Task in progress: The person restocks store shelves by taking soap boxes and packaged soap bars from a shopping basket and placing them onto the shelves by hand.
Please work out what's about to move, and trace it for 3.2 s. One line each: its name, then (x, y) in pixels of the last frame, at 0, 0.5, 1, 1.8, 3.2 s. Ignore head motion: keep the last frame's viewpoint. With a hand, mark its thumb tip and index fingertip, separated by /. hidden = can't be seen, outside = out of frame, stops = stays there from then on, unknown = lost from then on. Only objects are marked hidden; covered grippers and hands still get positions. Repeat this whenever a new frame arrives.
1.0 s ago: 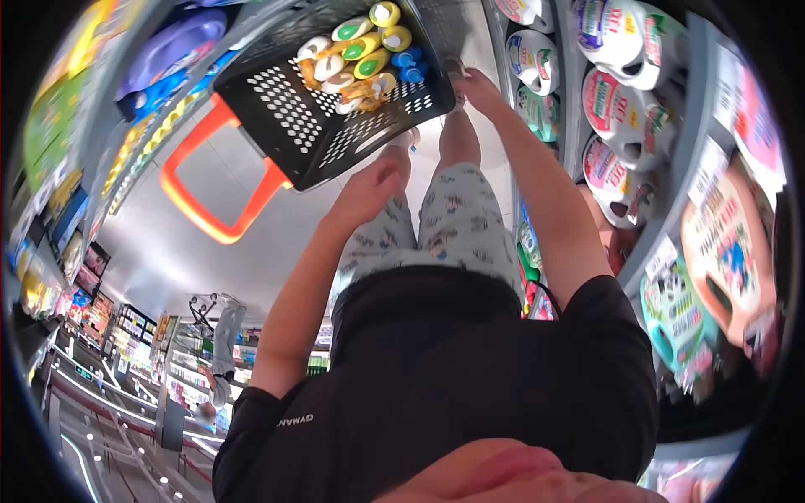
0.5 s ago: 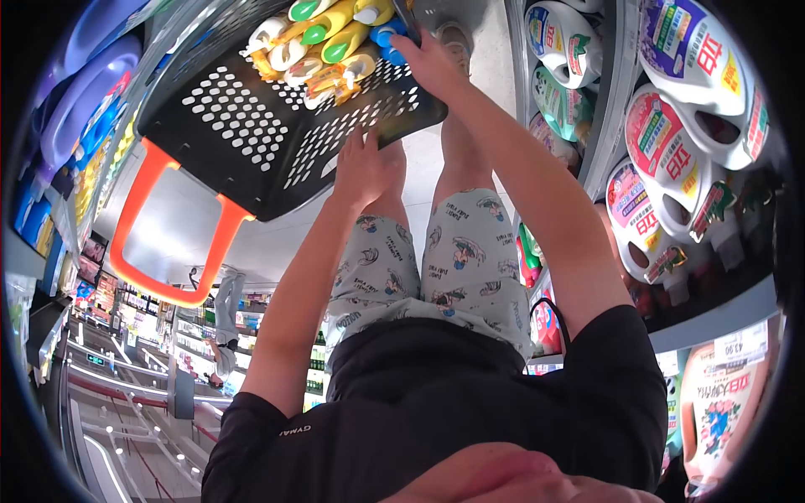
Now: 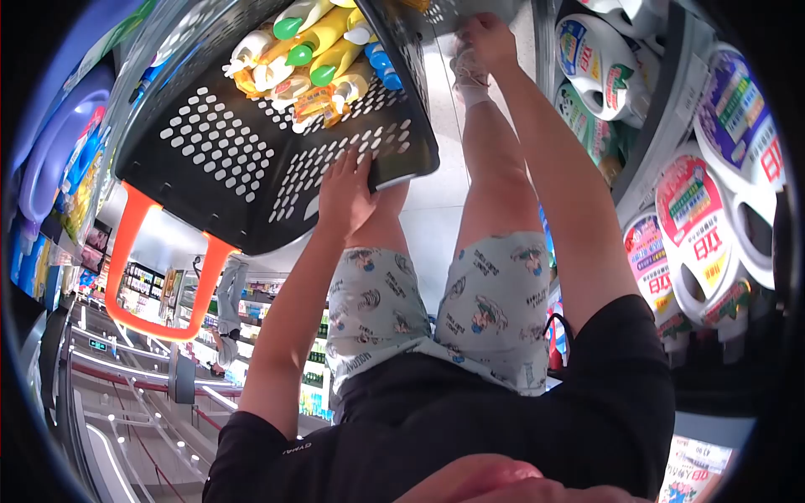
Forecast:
yellow packaged soap bar: hidden hidden hidden (524, 19) outside
left hand: (375, 188)/(367, 151) (368, 201)/(364, 157) (365, 188)/(364, 143) (373, 189)/(362, 158) (288, 495)/(297, 495)
right hand: (468, 22)/(469, 22) (434, 19)/(434, 14) (416, 4)/outside (523, 14)/(494, 15) outside

